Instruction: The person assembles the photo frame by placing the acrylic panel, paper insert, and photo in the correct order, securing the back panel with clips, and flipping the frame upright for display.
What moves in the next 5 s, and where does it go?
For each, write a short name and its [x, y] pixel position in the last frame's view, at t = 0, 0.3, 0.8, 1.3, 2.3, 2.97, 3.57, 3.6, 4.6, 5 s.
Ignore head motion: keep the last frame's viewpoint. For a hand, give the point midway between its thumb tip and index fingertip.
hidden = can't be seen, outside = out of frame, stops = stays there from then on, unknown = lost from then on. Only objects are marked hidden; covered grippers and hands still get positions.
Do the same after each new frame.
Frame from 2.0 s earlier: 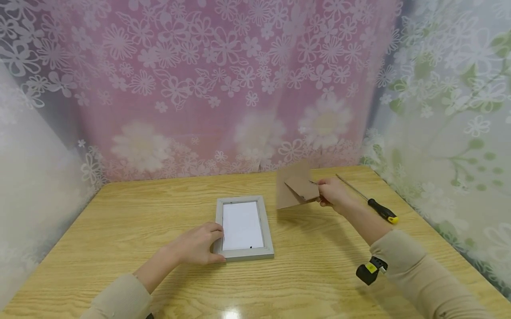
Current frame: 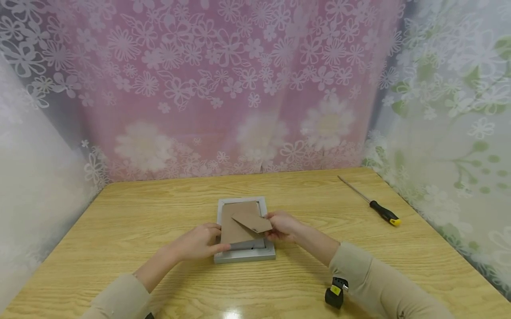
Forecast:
right hand: [267, 223] [268, 220] [264, 225] [262, 229] [268, 228] [266, 228] [266, 231] [266, 231] [278, 223] [303, 208]

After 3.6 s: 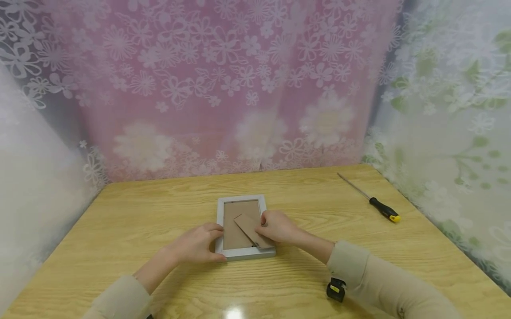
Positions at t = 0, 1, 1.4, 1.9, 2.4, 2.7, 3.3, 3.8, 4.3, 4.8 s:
right hand: [265, 229] [278, 221] [303, 206] [345, 193] [373, 192] [382, 195] [379, 200] [380, 203] [381, 207] [375, 206]

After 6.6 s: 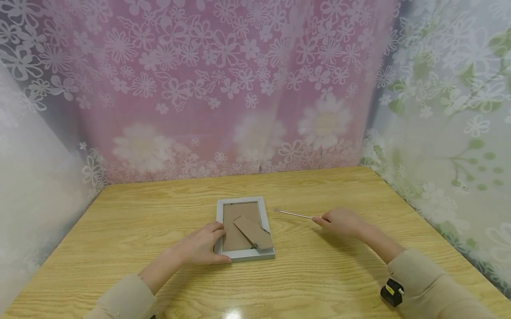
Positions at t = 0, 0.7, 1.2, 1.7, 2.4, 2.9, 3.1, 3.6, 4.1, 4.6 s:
screwdriver with black and yellow handle: [319, 220] [308, 225] [307, 226] [306, 227] [307, 227] [306, 227] [306, 226] [306, 224] [305, 223] [306, 219]
right hand: [326, 224] [317, 230] [316, 230] [313, 233] [311, 234] [312, 234] [311, 234] [312, 232] [315, 230] [317, 226]

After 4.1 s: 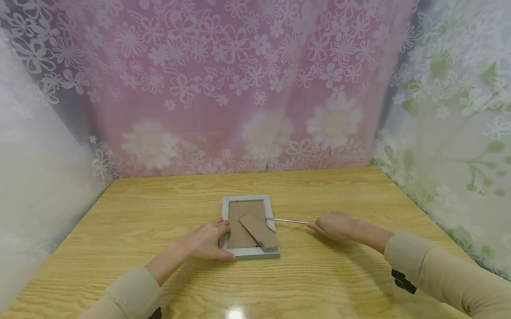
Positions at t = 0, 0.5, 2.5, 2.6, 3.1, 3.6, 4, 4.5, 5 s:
screwdriver with black and yellow handle: [312, 223] [313, 220] [312, 221] [312, 219] [311, 215] [310, 215] [310, 218] [310, 213] [316, 211]
right hand: [321, 231] [324, 227] [320, 227] [322, 225] [318, 219] [318, 221] [318, 223] [317, 218] [323, 216]

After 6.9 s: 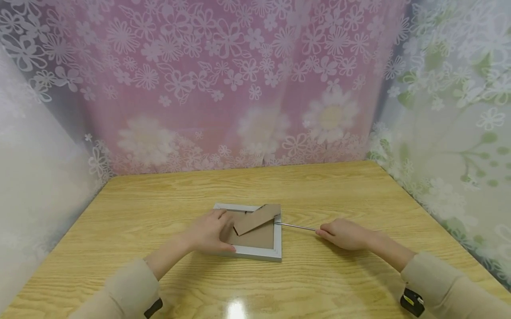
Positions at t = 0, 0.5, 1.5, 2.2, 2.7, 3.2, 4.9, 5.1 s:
screwdriver with black and yellow handle: [321, 230] [321, 232] [320, 231] [320, 231] [320, 230] hidden [319, 214] [320, 215]

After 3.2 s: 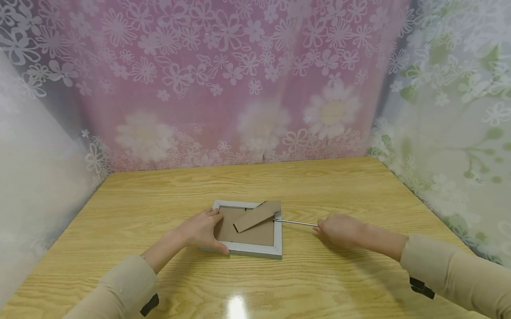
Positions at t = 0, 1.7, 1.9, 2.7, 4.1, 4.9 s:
screwdriver with black and yellow handle: hidden [320, 211] [321, 212] [319, 217] [325, 215] [326, 220]

